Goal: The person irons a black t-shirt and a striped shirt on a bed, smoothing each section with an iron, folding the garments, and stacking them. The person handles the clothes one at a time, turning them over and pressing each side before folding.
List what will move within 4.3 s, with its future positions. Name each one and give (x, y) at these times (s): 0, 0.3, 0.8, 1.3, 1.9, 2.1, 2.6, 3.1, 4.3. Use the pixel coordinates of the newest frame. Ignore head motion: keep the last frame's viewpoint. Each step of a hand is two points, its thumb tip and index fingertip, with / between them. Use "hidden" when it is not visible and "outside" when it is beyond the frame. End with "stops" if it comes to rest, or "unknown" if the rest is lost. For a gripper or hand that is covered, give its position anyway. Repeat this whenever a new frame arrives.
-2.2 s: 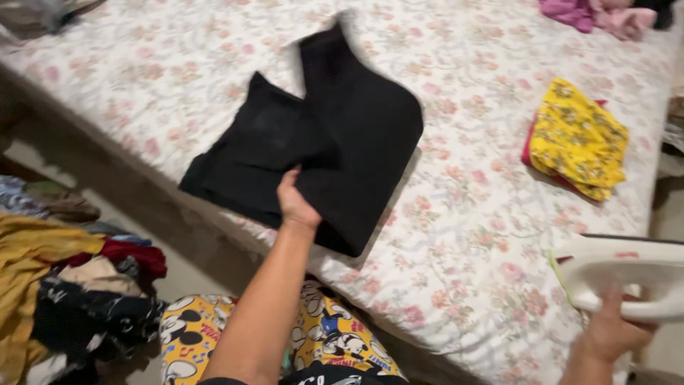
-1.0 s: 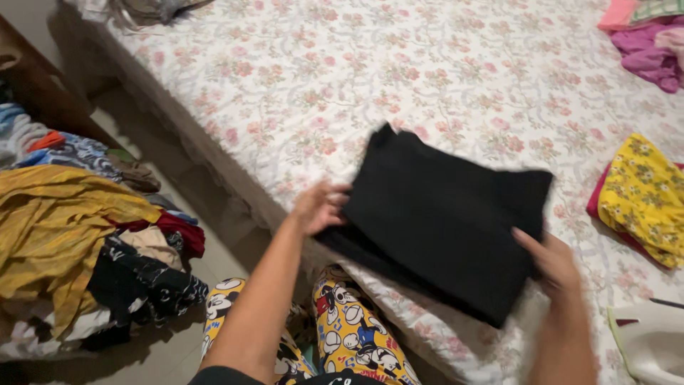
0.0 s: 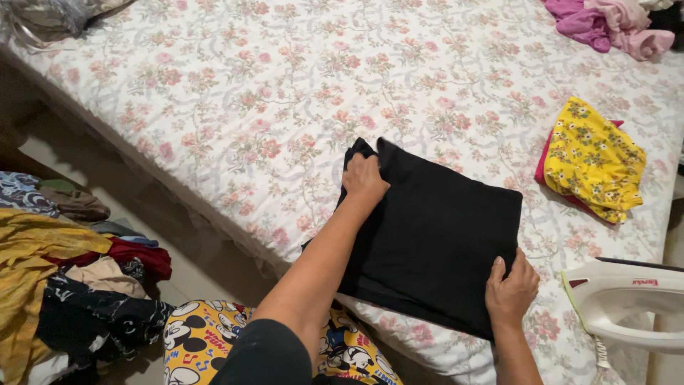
black t-shirt: (433, 237) (429, 243) (433, 233) (425, 240) (425, 238) (425, 238) (426, 239) (400, 226) (368, 215)
left hand: (385, 183)/(376, 167) (393, 188)/(401, 184) (393, 192)/(376, 183) (358, 201)/(342, 187) (385, 222)/(379, 188) (421, 247)/(417, 212) (407, 227)/(401, 197) (406, 256)/(412, 230) (370, 240)/(357, 209)
right hand: (498, 259)/(519, 249) (499, 259)/(520, 249) (524, 259)/(530, 253) (510, 267)/(516, 271) (489, 258)/(506, 247) (452, 222)/(461, 202) (503, 255)/(514, 251) (451, 222)/(469, 186) (391, 164)/(413, 148)

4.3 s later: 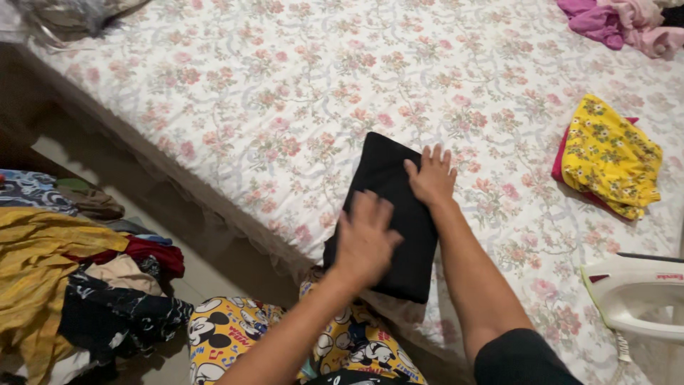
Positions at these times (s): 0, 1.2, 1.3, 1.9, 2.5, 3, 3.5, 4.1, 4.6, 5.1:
black t-shirt: (389, 214) (440, 213) (437, 211) (433, 209) (436, 213) (434, 218) (426, 222) (427, 219) (424, 220) (428, 212)
white and green iron: (639, 296) (639, 296) (639, 296) (639, 296) (582, 236) (465, 178) (467, 197) (447, 233) (428, 215) (413, 236)
left hand: (393, 239)/(379, 208) (420, 248)/(412, 215) (411, 243)/(400, 210) (389, 220)/(372, 227) (388, 231)/(382, 218) (391, 233)/(381, 216) (389, 234)/(381, 216) (381, 229)/(378, 216) (382, 226)/(375, 213) (349, 231)/(343, 219)
right hand: (409, 164)/(430, 149) (411, 196)/(419, 170) (414, 179)/(423, 157) (608, 328)/(632, 343) (582, 240)/(609, 214) (468, 162)/(479, 141) (483, 180)/(489, 160) (469, 219)/(469, 193) (444, 199)/(447, 182) (434, 224)/(425, 204)

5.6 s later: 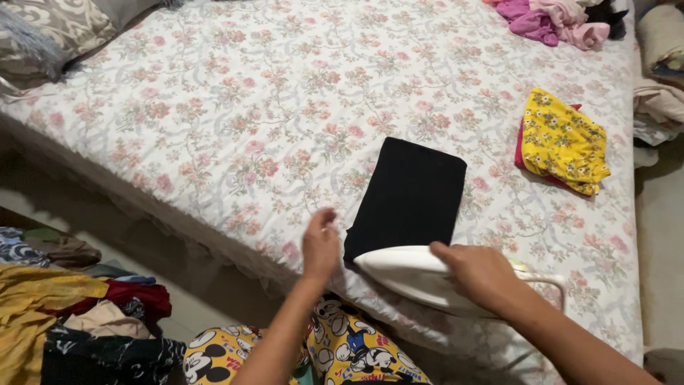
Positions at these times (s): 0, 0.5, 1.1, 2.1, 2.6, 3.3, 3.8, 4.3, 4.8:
black t-shirt: (409, 209) (409, 209) (409, 209) (464, 171) (409, 219) (400, 232) (399, 228) (401, 228) (399, 222)
white and green iron: (433, 278) (443, 184) (477, 180) (527, 227) (529, 221) (404, 174) (432, 187) (460, 194) (478, 234)
left hand: (331, 225)/(334, 212) (426, 299)/(420, 249) (432, 282)/(424, 231) (431, 164)/(420, 134) (376, 213)/(350, 208) (371, 221)/(355, 214) (371, 225)/(355, 214) (371, 223)/(354, 213) (376, 256)/(356, 235)
right hand: (450, 269)/(435, 245) (457, 172)/(461, 155) (484, 164)/(493, 151) (536, 222)/(544, 201) (528, 211)/(536, 195) (399, 147)/(407, 133) (431, 161)/(440, 143) (459, 166)/(470, 149) (484, 221)/(494, 193)

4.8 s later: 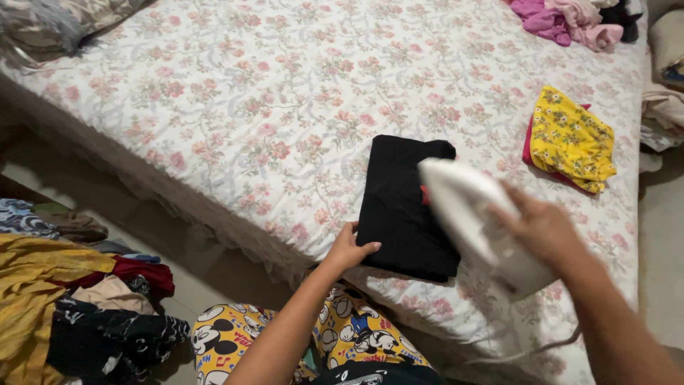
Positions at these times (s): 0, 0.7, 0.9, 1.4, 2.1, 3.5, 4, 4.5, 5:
black t-shirt: (406, 209) (402, 201) (405, 206) (409, 201) (408, 207) (424, 192) (509, 80) (492, 96) (485, 98)
white and green iron: (483, 225) (429, 257) (462, 279) (430, 273) (444, 190) (525, 208) stops
left hand: (380, 245)/(360, 224) (367, 255)/(355, 236) (362, 259)/(356, 237) (362, 208)/(349, 206) (375, 205)/(354, 206) (378, 196)/(382, 194) (441, 218)/(437, 197) (451, 217)/(446, 194) (444, 219)/(440, 196)
right hand: (489, 212)/(500, 186) (431, 248)/(429, 215) (464, 269)/(460, 236) (437, 277)/(420, 242) (455, 178)/(465, 154) (443, 202)/(432, 191) (524, 88)/(518, 62) (506, 125)/(512, 128) (512, 124)/(518, 126)

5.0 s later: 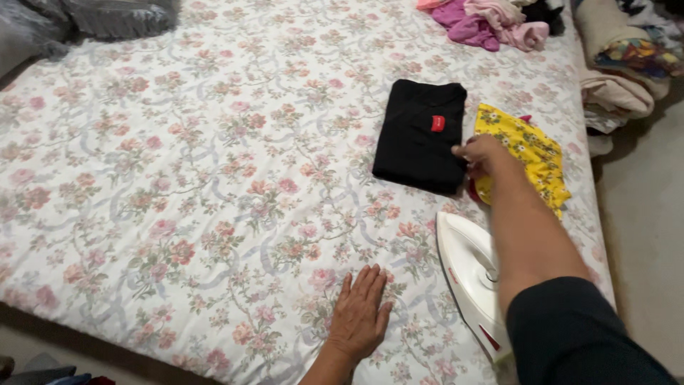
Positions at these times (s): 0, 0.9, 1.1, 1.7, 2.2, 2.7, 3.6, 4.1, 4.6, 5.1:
white and green iron: (474, 278) (474, 278) (474, 278) (474, 278) (474, 278) (481, 305) (488, 293) (514, 300) stops
navy and white striped shirt: hidden outside outside outside (598, 384) outside (362, 287) (350, 308) (326, 289) (294, 329)
left hand: (389, 304)/(382, 273) outside outside outside outside (500, 346)/(504, 338) (314, 307)/(323, 304) (356, 364)/(363, 344) (233, 296)/(234, 271) (298, 306)/(306, 302)
right hand: (457, 151)/(465, 150) outside outside outside outside outside (497, 276)/(506, 246) (437, 262)/(447, 242) (373, 285)/(374, 279) (347, 355)/(335, 359)

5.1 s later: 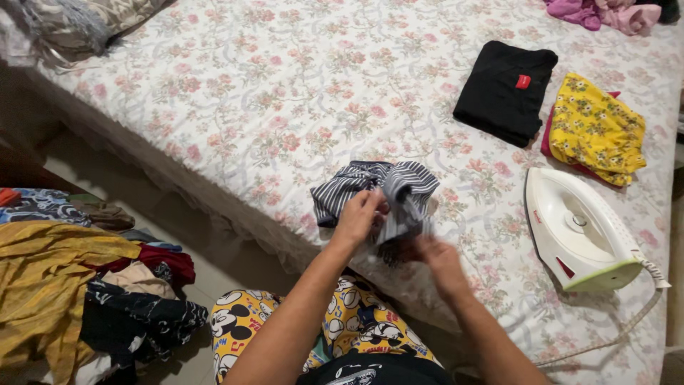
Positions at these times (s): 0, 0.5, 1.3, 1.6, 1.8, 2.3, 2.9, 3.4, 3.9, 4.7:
navy and white striped shirt: (379, 201) (390, 207) (403, 216) (394, 218) (392, 212) (411, 197) (386, 222) (389, 214) (390, 226) (403, 222)
left hand: (382, 190)/(385, 200) (376, 193)/(380, 194) (370, 234)/(373, 219) (344, 208)/(322, 183) (400, 214)/(374, 212) (331, 188)/(343, 189) (359, 217)/(358, 205) (286, 172)/(288, 161) (372, 219)/(370, 208) (379, 221)/(363, 189)
right hand: (417, 239)/(405, 244) (463, 216)/(459, 217) (450, 219)/(435, 210) (440, 192)/(431, 193) (426, 192)/(413, 201) (495, 164)/(478, 161) (403, 228)/(407, 220) (507, 206)/(512, 208) (419, 208)/(419, 198) (424, 195)/(431, 195)

